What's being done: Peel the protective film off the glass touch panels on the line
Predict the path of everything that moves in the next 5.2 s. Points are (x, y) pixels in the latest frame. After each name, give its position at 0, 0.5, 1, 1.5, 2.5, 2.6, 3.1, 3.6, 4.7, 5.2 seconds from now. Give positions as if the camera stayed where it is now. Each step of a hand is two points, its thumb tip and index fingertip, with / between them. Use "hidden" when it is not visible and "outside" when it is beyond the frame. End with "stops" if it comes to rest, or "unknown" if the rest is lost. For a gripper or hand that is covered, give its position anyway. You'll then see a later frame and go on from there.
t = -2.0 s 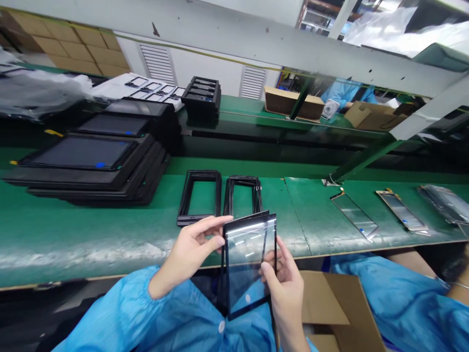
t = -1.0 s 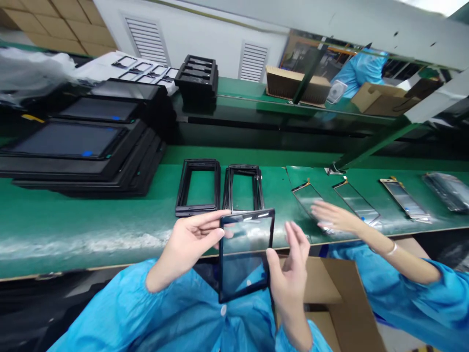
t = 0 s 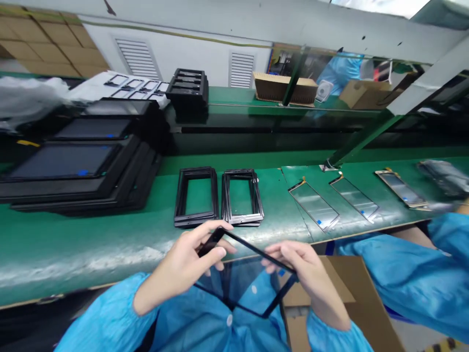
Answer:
black-bordered glass touch panel: (242, 272) (243, 261) (239, 261) (238, 264) (236, 269) (238, 269) (240, 271) (242, 259) (240, 268) (250, 239)
black plastic bezel frame: (242, 272) (243, 261) (239, 261) (238, 264) (236, 269) (238, 269) (240, 271) (242, 259) (240, 268) (250, 239)
left hand: (229, 245)/(233, 228) (221, 238)/(211, 224) (220, 237)/(207, 225) (221, 240)/(225, 220) (233, 234)/(242, 227) (234, 235)/(241, 226) (232, 243)/(238, 224) (222, 232)/(219, 223) (210, 241)/(213, 216) (213, 246)/(213, 228)
right hand: (278, 242)/(265, 251) (295, 236)/(284, 245) (292, 235)/(281, 244) (279, 244)/(274, 240) (279, 231)/(264, 233) (280, 232)/(263, 237) (277, 236)/(263, 248) (301, 233)/(285, 225) (290, 241)/(289, 227) (287, 245)/(282, 217)

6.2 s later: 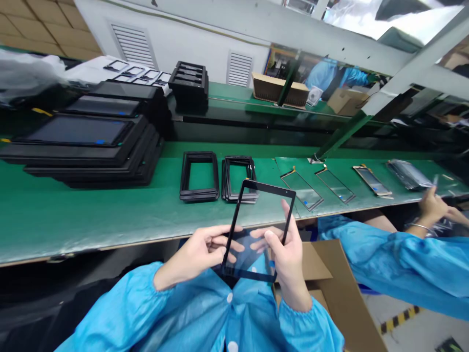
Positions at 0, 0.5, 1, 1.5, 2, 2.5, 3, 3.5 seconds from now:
black-bordered glass touch panel: (258, 231) (259, 229) (259, 226) (246, 221) (258, 206) (257, 212) (249, 214) (236, 225)
black plastic bezel frame: (258, 231) (259, 229) (259, 226) (246, 221) (258, 206) (257, 212) (249, 214) (236, 225)
left hand: (230, 253)/(241, 230) (238, 258)/(250, 220) (238, 255)/(251, 217) (236, 213)/(242, 191) (225, 203)/(230, 204) (224, 198)/(227, 203) (232, 198)/(238, 194) (224, 200)/(228, 198)
right hand: (266, 227)/(285, 204) (269, 223)/(282, 208) (270, 219)/(280, 205) (256, 210)/(266, 197) (263, 209)/(269, 201) (257, 224)/(262, 211) (247, 223)/(246, 218) (249, 217)/(242, 210)

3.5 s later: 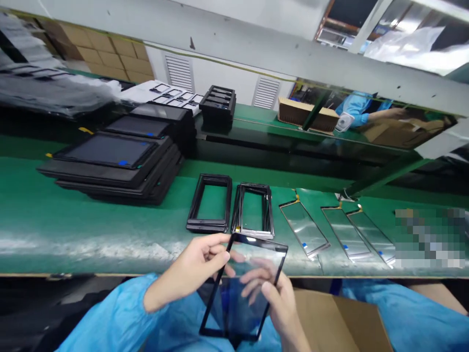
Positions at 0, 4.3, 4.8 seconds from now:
right hand: (262, 279)/(254, 261) (229, 257)/(224, 256) (225, 250)/(219, 250)

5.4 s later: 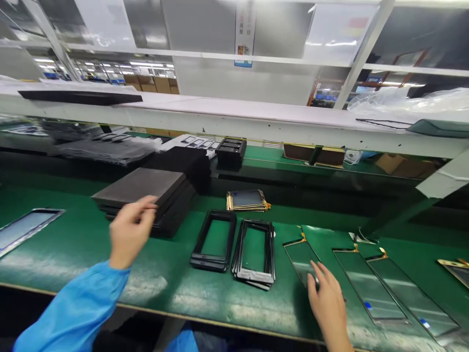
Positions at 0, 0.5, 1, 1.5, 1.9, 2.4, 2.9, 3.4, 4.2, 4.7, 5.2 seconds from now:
black-bordered glass touch panel: (304, 262) (313, 308) (315, 348) (264, 338) (262, 337) (261, 334) (256, 336) (255, 316) (250, 313) (246, 314) (246, 326)
black plastic bezel frame: (215, 239) (215, 232) (239, 291) (251, 313) (251, 314) (251, 315) (250, 309) (258, 327) (257, 325) (253, 330) (246, 343)
left hand: (154, 207)/(152, 198) (209, 208)/(209, 205) (231, 257)/(236, 240) (240, 274)/(246, 258) (238, 273)/(244, 257) (237, 274)/(243, 259) (236, 272)/(240, 255) (238, 278)/(243, 260) (236, 275)/(241, 256) (236, 279)/(241, 264) (232, 288)/(238, 274)
right hand: (309, 275)/(310, 266) (316, 345)/(310, 307) (335, 348)/(354, 325) (281, 331)/(295, 305) (278, 332)/(292, 304) (277, 328)/(291, 302) (273, 329)/(287, 302) (274, 326)/(292, 303) (269, 320)/(286, 298) (279, 314)/(296, 289) (280, 296)/(279, 292)

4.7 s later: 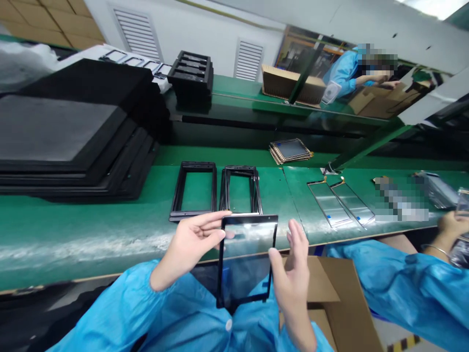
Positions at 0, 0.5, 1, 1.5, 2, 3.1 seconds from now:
black-bordered glass touch panel: (247, 259) (244, 271) (238, 258) (242, 256) (240, 265) (247, 277)
black plastic bezel frame: (247, 259) (244, 271) (237, 258) (242, 256) (240, 265) (247, 277)
left hand: (229, 229)/(230, 213) (225, 237)/(228, 222) (225, 234)/(222, 220) (222, 232)/(214, 217) (239, 238)/(242, 240) (246, 261)/(254, 232)
right hand: (274, 245)/(287, 222) (277, 233)/(272, 229) (286, 238)/(273, 249) (300, 238)/(285, 240) (285, 248)/(279, 243) (262, 245)/(253, 260)

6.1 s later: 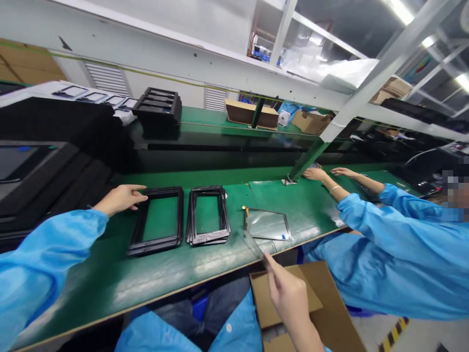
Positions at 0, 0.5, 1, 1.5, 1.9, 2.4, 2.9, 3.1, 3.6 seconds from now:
black-bordered glass touch panel: (256, 248) (249, 266) (212, 278) (210, 280) (202, 278) (202, 275) (203, 275) (199, 280) (198, 291)
black plastic bezel frame: (158, 218) (151, 213) (188, 272) (191, 271) (204, 275) (208, 273) (208, 273) (204, 281) (201, 294)
left hand: (155, 190)/(152, 189) (144, 189)/(138, 185) (166, 250)/(174, 228) (170, 255)/(175, 233) (177, 254)/(181, 232) (178, 249)/(182, 228) (180, 248)/(183, 228) (183, 257)/(188, 238) (180, 265)/(187, 246)
right hand: (267, 272)/(264, 256) (261, 263)/(266, 246) (228, 268)/(235, 245) (225, 268)/(233, 244) (223, 269)/(234, 244) (221, 269)/(233, 245) (223, 270)/(234, 246) (232, 255)/(239, 232) (230, 247)/(227, 244)

